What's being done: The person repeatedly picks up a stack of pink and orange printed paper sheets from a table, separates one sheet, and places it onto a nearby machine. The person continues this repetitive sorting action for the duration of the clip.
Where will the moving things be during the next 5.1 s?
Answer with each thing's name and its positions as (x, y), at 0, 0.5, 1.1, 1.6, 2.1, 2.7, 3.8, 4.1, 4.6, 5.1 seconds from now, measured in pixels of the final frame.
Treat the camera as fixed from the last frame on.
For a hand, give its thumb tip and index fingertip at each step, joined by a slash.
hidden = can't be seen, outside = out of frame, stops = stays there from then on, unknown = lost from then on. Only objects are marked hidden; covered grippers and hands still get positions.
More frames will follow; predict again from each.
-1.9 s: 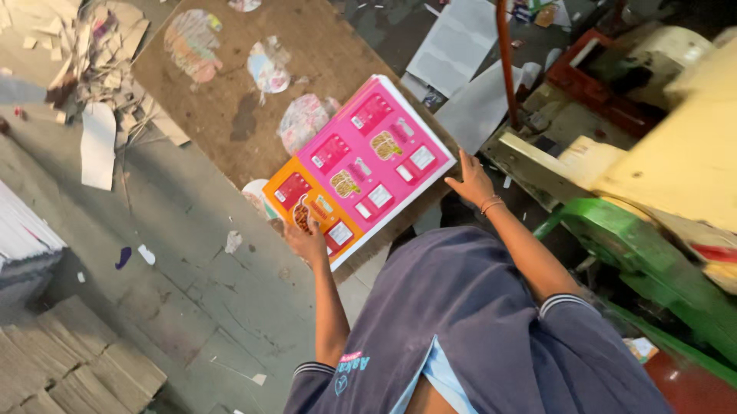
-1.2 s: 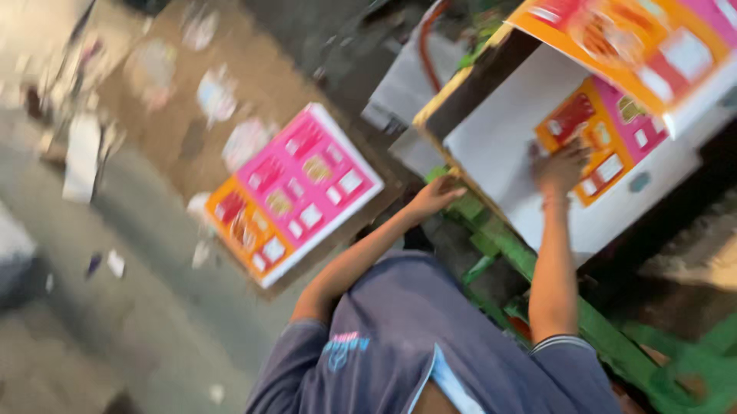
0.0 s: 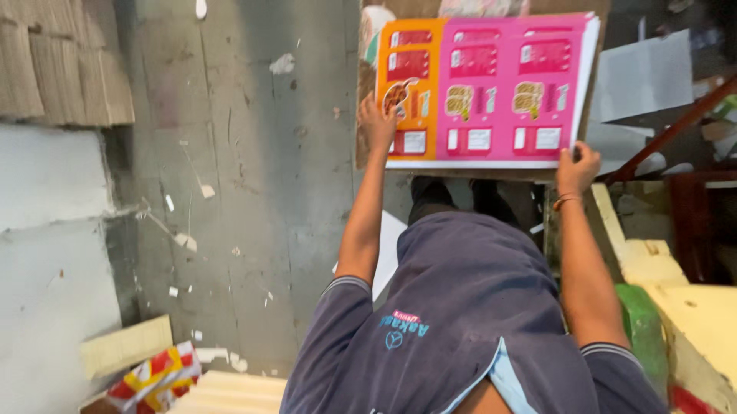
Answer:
pink and orange printed sheet: (481, 101) (608, 121) (629, 103) (629, 103) hidden hidden hidden hidden hidden hidden
pink and orange printed sheet: hidden hidden outside (559, 141) (490, 109) (482, 99) (533, 125) stops
left hand: (399, 89)/(366, 66) (445, 104)/(423, 83) (658, 252)/(653, 215) (461, 87)/(447, 61) (421, 128)/(378, 82) (413, 167)/(412, 120) (609, 201)/(608, 179) (492, 64)/(492, 50) (638, 160)/(655, 155) outside
right hand: (559, 128)/(577, 120) (588, 187)/(596, 173) outside (636, 205)/(636, 199) (557, 149)/(604, 145) (536, 160)/(580, 133) (638, 222)/(660, 224) (647, 267)/(716, 294) (655, 183)/(733, 163) (555, 259)/(591, 243)

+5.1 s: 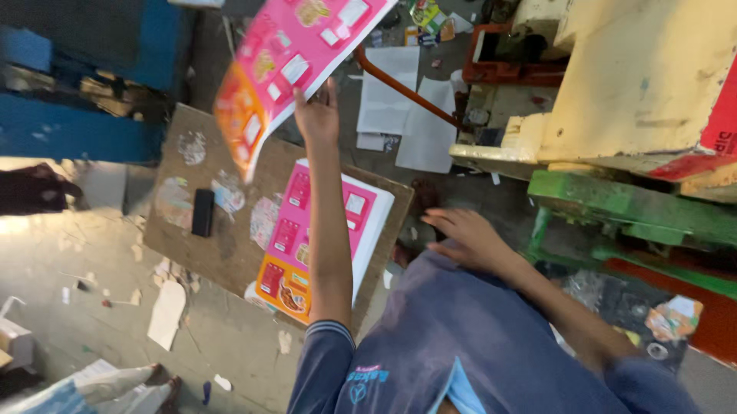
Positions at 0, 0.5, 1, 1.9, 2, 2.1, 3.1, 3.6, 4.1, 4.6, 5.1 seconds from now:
pink and orange printed sheet: (294, 58) outside outside outside outside outside outside outside outside hidden hidden
left hand: (287, 73)/(303, 56) (303, 33)/(303, 21) (212, 175)/(212, 175) (264, 195)/(264, 195) (298, 201)/(298, 201) (312, 206)/(312, 205) (337, 224)/(337, 222) (332, 237)/(331, 233) (393, 253)/(390, 248) (395, 270)/(391, 267) (397, 280)/(395, 279)
right hand: (432, 249)/(427, 218) (461, 245)/(471, 219) (466, 242)/(476, 217) (496, 234)/(513, 231) (508, 229)/(525, 230) (515, 228)/(532, 229) (527, 232)/(548, 232) (501, 229)/(517, 231) (502, 226)/(513, 225) (497, 222)/(506, 218) (497, 225)/(505, 220)

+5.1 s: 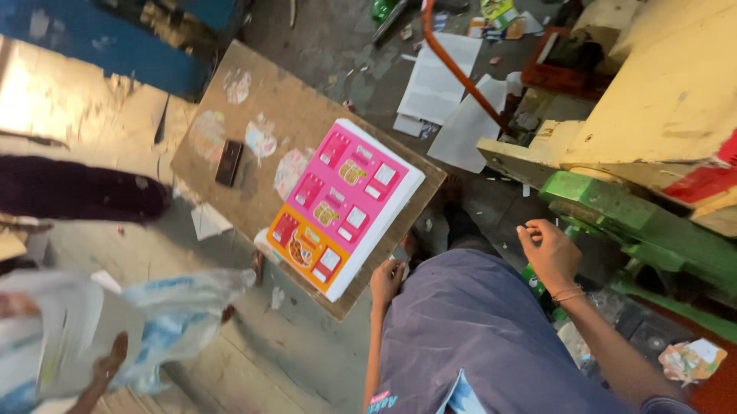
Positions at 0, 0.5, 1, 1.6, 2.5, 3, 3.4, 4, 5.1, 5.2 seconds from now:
pink and orange printed sheet: hidden hidden (629, 41) hidden hidden (667, 16) (420, 152) (346, 195) (354, 200) (354, 200)
left hand: (404, 263)/(402, 262) (405, 265)/(405, 261) (408, 264)/(403, 257) (402, 269)/(397, 263) (281, 177)/(286, 165) (453, 166)/(461, 159) (371, 207)/(349, 195) (306, 238)/(279, 251) (475, 192)/(473, 174) (501, 179)/(496, 165)
right hand: (519, 230)/(528, 228) (523, 226)/(532, 225) (525, 224)/(535, 222) (528, 220)/(539, 220) (458, 236)/(457, 216) (596, 48)/(644, 20) (508, 169)/(511, 182) (415, 162)/(425, 142) outside outside

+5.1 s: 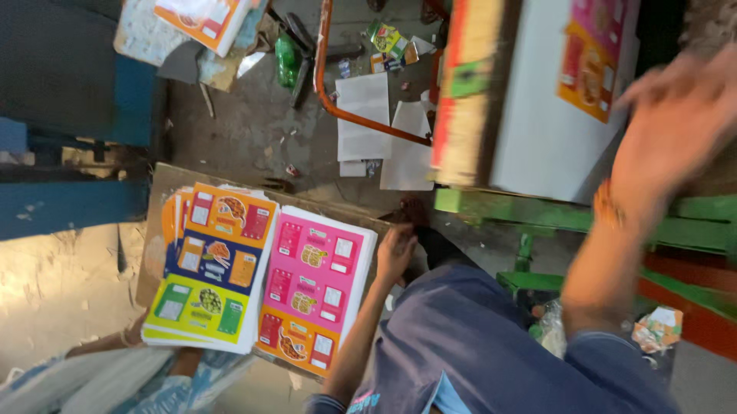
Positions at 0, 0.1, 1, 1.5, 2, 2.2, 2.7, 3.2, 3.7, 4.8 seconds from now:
pink and orange printed sheet: (595, 34) (595, 34) (292, 301) (291, 297) (312, 292) (312, 292) (312, 292) hidden hidden hidden
pink and orange printed sheet: hidden hidden hidden hidden hidden hidden (426, 144) (320, 284) (309, 285) (318, 290)
left hand: (416, 236)/(408, 221) (433, 217)/(425, 204) (285, 343)/(267, 355) (266, 337)/(239, 355) (340, 232)/(330, 222) (433, 234)/(429, 218) (385, 213)/(389, 213) (278, 357)/(255, 364) (271, 329)/(238, 339) (285, 257)/(241, 250)
right hand: (651, 107)/(681, 50) (620, 28)/outside (363, 233)/(367, 214) (365, 240)/(363, 220) (448, 245)/(450, 231) (650, 177)/(685, 140) (476, 168)/(456, 181) (378, 225)/(379, 212) (368, 242)/(365, 222) (476, 213)/(483, 192)

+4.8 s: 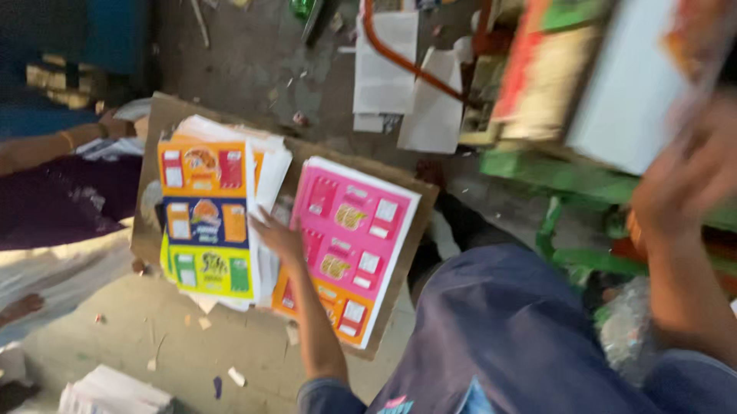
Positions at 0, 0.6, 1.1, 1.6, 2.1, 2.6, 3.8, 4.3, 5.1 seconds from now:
pink and orange printed sheet: (700, 29) (370, 225) (316, 279) (324, 258) (329, 253) (329, 254) hidden hidden hidden
pink and orange printed sheet: hidden (553, 43) hidden hidden hidden outside (331, 248) stops
left hand: (306, 213)/(260, 203) (329, 267)/(323, 268) (294, 311)/(266, 324) (377, 309)/(326, 319) (364, 316)/(317, 325) (418, 216)/(384, 206) (284, 301)/(257, 314) (279, 291)/(252, 313) (358, 324)/(336, 332)
right hand: (588, 183)/(606, 158) (483, 188)/(473, 190) (380, 194)/(383, 182) (405, 208)/(390, 181) (408, 241)/(397, 212) (579, 8)/(600, 3) (381, 201)/(386, 185) (394, 214)/(393, 183) (390, 210)/(388, 187)

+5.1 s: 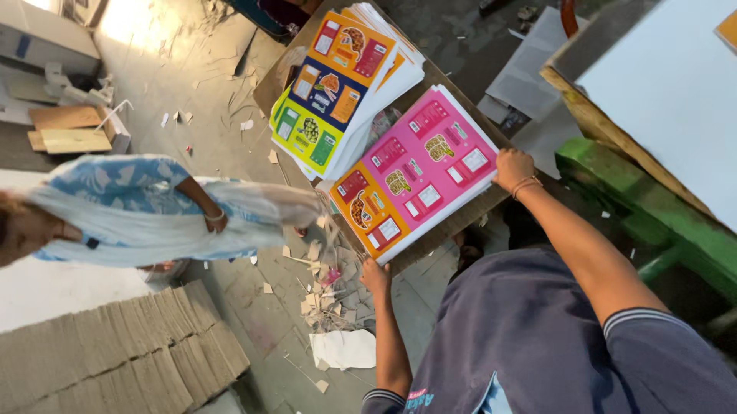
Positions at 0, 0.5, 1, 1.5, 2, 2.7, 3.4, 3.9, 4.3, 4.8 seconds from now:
pink and orange printed sheet: hidden hidden hidden hidden outside (490, 153) (408, 174) stops
pink and orange printed sheet: hidden hidden hidden hidden hidden outside hidden hidden hidden (691, 69)
left hand: (392, 259)/(371, 253) (391, 256)/(377, 257) (374, 244)/(364, 240) (591, 220)/(607, 196) (539, 198)/(538, 188) (407, 189)/(393, 185) (364, 206)/(339, 212) (446, 167)/(415, 135) (571, 110)/(567, 104) (611, 117)/(604, 104)
right hand: (488, 176)/(501, 154) (487, 187)/(502, 153) (526, 202)/(546, 181) (583, 227)/(610, 206) outside (603, 169)/(589, 170) (480, 166)/(502, 146) (524, 164)/(543, 147) (663, 227)/(669, 201) (655, 102)/(624, 117)

